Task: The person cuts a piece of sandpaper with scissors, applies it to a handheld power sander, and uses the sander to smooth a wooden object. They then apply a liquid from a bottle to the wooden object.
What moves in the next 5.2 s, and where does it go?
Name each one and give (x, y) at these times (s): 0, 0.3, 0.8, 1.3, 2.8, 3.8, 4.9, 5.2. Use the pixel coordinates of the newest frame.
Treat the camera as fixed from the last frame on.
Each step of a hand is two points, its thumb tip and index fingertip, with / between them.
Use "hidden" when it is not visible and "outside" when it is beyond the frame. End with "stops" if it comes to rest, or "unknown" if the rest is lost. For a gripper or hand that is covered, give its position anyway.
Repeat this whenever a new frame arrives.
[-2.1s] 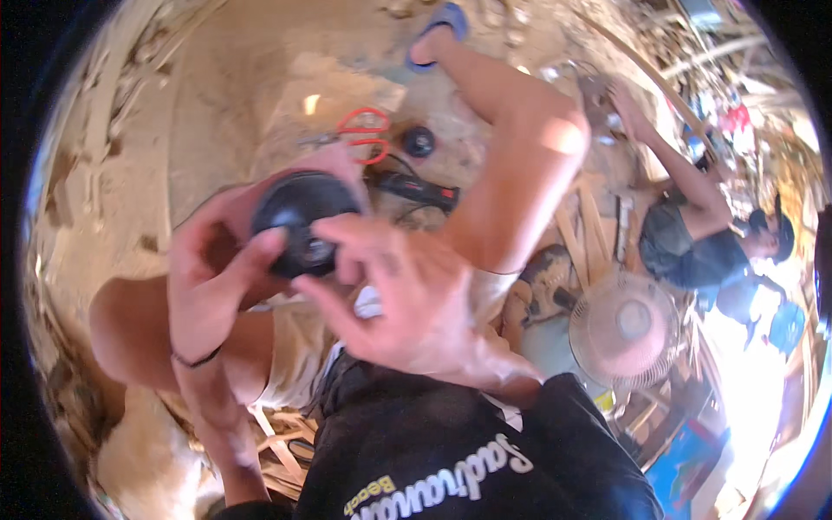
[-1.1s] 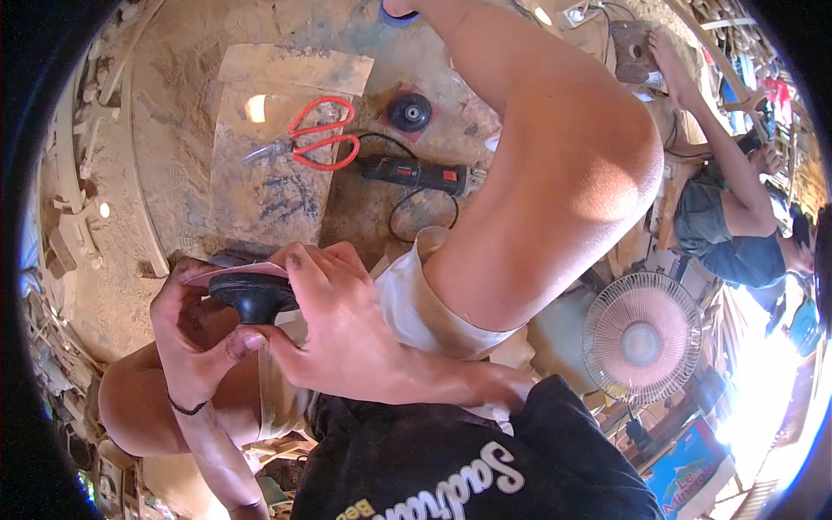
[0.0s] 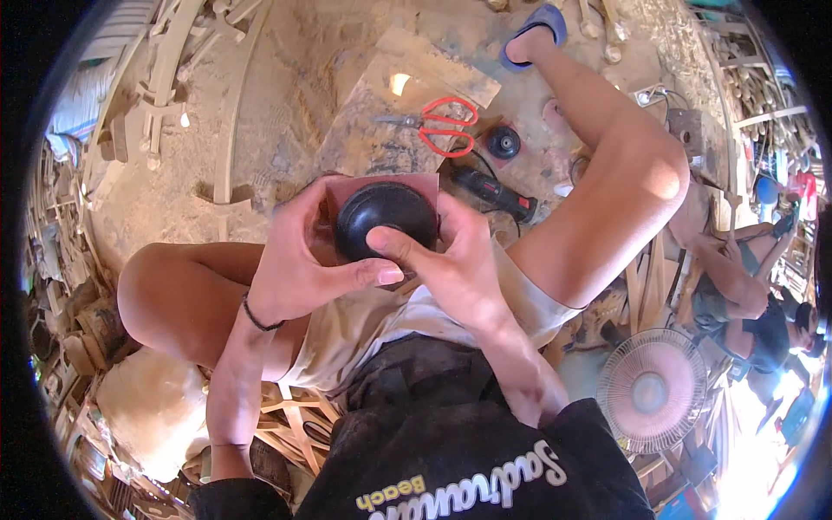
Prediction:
black round sanding pad with pink sandpaper: (385, 222) (396, 221) (614, 264) hidden (175, 158) (190, 150) (259, 133) (265, 128)
red-handled scissors: (432, 125) (432, 125) (432, 125) (432, 125) (420, 127) (409, 140) (393, 167) (394, 165)
left hand: (396, 261)/(381, 189) (406, 259)/(392, 183) (236, 164)/(252, 133) (313, 147)/(298, 120) (184, 170)/(197, 121) (189, 164)/(197, 122) (260, 142)/(271, 120) (262, 133)/(272, 113)
right hand: (372, 235)/(386, 197) (381, 236)/(398, 185) (635, 265)/(632, 258) (568, 224)/(580, 229) (439, 115)/(435, 103) (336, 188)/(380, 175) (338, 155)/(379, 221) (339, 144)/(392, 214)

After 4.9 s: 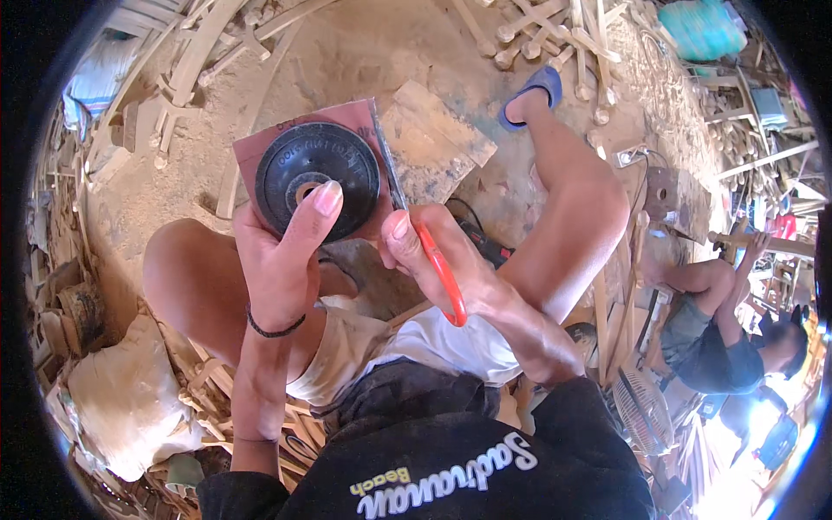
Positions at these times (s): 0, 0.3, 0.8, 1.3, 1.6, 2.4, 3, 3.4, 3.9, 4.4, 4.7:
black round sanding pad with pink sandpaper: (316, 179) (320, 175) (323, 173) (324, 181) (323, 185) (323, 196) (326, 146) (322, 138) stops
red-handled scissors: (413, 224) (414, 222) (414, 219) (412, 221) (412, 224) (408, 228) (411, 199) (406, 192) stops
left hand: (320, 189)/(324, 169) (320, 181)/(324, 163) (327, 182)/(334, 161) (338, 189)/(342, 174) (339, 186)/(340, 181) (339, 205)/(337, 191) (282, 152)/(308, 125) (329, 135)/(307, 112) (329, 139)/(301, 107) (330, 138)/(302, 104) (338, 141)/(305, 103)
right hand: (386, 215)/(397, 264) (384, 205)/(409, 261) (390, 201)/(395, 252) (391, 203)/(372, 252) (387, 206)/(365, 260) (390, 216)/(407, 262) (389, 185)/(396, 230) (383, 174)/(380, 224) (377, 179)/(384, 234) stops

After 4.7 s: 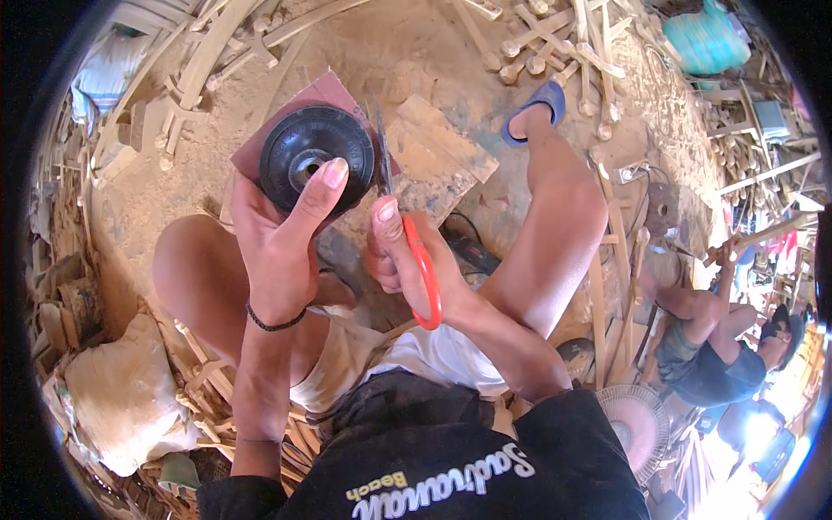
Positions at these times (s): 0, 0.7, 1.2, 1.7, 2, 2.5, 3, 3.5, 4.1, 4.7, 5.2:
black round sanding pad with pink sandpaper: (317, 159) (315, 160) (313, 162) (311, 154) (309, 159) (310, 170) (308, 170) (313, 174) (305, 191) (294, 213) (291, 217)
red-handled scissors: (402, 214) (405, 214) (404, 216) (404, 210) (406, 210) (406, 219) (402, 219) (408, 221) (396, 229) (385, 241) (380, 243)
left hand: (339, 162)/(307, 122) (338, 164)/(308, 122) (337, 169)/(305, 120) (331, 160)/(300, 111) (323, 170)/(296, 114) (322, 176)/(294, 118) (322, 177)/(294, 119) (337, 183)/(311, 118) (323, 205)/(313, 135) (312, 228)/(317, 162) (309, 242)/(326, 174)
right hand: (381, 199)/(387, 254) (390, 192)/(392, 250) (380, 196)/(391, 254) (386, 192)/(395, 249) (392, 199)/(391, 248) (387, 200)/(394, 251) (376, 206)/(399, 256) (383, 205)/(393, 253) (373, 214)/(389, 257) (359, 229)/(383, 269) (361, 232)/(381, 273)

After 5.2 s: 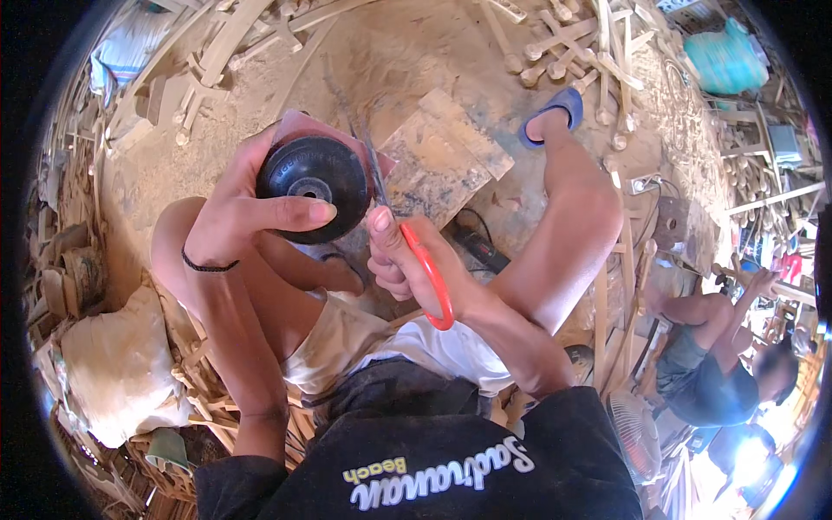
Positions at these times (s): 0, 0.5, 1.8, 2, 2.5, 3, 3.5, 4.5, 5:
black round sanding pad with pink sandpaper: (313, 186) (334, 125) (336, 131) (336, 135) (336, 136) (328, 137) (333, 143) (326, 156) (323, 163)
red-handled scissors: (397, 224) (409, 183) (415, 189) (418, 190) (421, 191) (418, 187) (419, 192) (415, 204) (412, 208)
left hand: (330, 212)/(351, 149) (336, 116)/(321, 97) (352, 127)/(322, 99) (355, 129)/(325, 97) (357, 134)/(328, 93) (342, 132)/(318, 90) (350, 141)/(321, 93) (352, 166)/(340, 106) (345, 180)/(343, 116)
right hand: (379, 209)/(394, 254) (386, 163)/(390, 216) (405, 165)/(405, 229) (406, 169)/(404, 227) (407, 170)/(407, 229) (404, 172)/(403, 224) (397, 177)/(406, 231) (398, 187)/(411, 236) (397, 188)/(413, 241)

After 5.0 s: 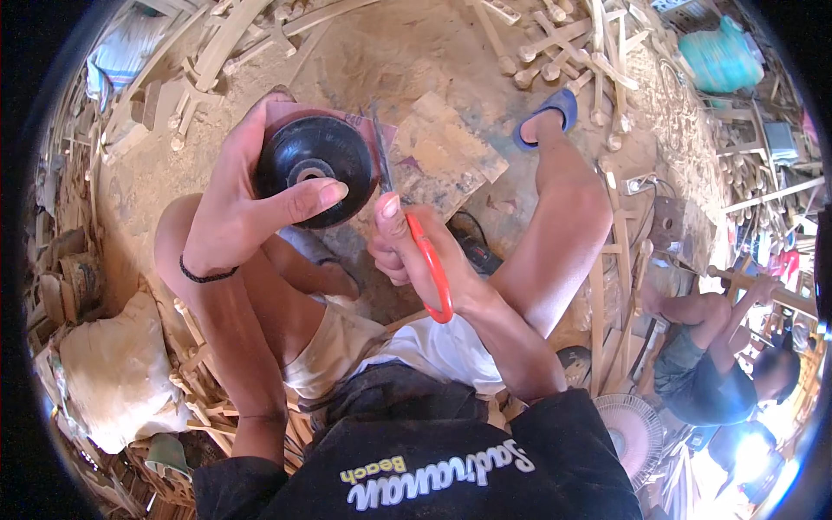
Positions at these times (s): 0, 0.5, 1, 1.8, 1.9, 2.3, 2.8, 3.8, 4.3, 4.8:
black round sanding pad with pink sandpaper: (313, 170) (302, 181) (318, 154) (332, 133) (332, 135) (328, 137) (323, 144) (304, 117) (307, 131) (321, 134)
red-handled scissors: (404, 213) (393, 220) (409, 199) (417, 190) (415, 192) (414, 193) (408, 199) (408, 182) (394, 188) (404, 186)
left hand: (335, 188)/(334, 122) (326, 206)/(328, 134) (326, 151)/(320, 110) (360, 134)/(334, 109) (360, 135)/(333, 109) (356, 142)/(333, 111) (351, 152)/(329, 116) (299, 110)/(285, 92) (318, 120)/(308, 106) (337, 122)/(318, 104)
right hand: (388, 193)/(406, 246) (366, 212)/(392, 254) (389, 182)/(397, 234) (406, 159)/(400, 222) (410, 160)/(403, 223) (405, 166)/(408, 231) (394, 174)/(405, 239) (404, 161)/(396, 223) (380, 173)/(377, 227) (394, 169)/(392, 227)

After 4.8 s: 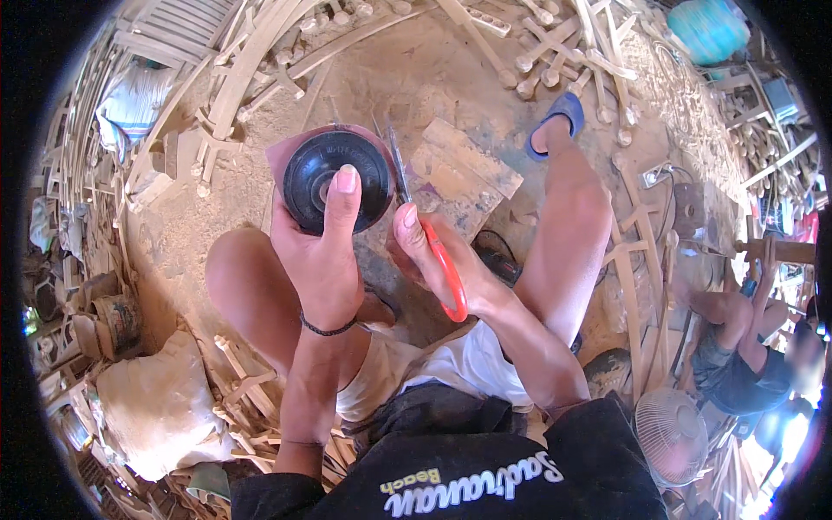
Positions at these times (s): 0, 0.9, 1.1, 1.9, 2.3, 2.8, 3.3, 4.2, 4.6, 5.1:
black round sanding pad with pink sandpaper: (335, 181) (343, 183) (340, 188) (330, 173) (302, 179) (300, 180) (327, 181) (342, 184) (348, 188) (347, 191)
red-handled scissors: (417, 218) (429, 220) (426, 225) (424, 215) (459, 200) (421, 224) (412, 228) (428, 225) stops
left hand: (347, 169)/(329, 153) (352, 173)/(328, 156) (344, 175)/(318, 158) (318, 159)/(314, 139) (287, 182)/(284, 153) (299, 180)/(313, 161) (332, 175)/(339, 161) (341, 178)/(351, 170) (357, 179)/(363, 171) (356, 183)/(359, 181)
right hand: (404, 205)/(413, 256) (421, 207)/(413, 253) (414, 216)/(415, 263) (429, 183)/(419, 263) (466, 179)/(432, 236) (400, 221)/(408, 261) (397, 221)/(394, 264) (408, 210)/(428, 271) (409, 216)/(415, 263) (415, 214)/(427, 266)

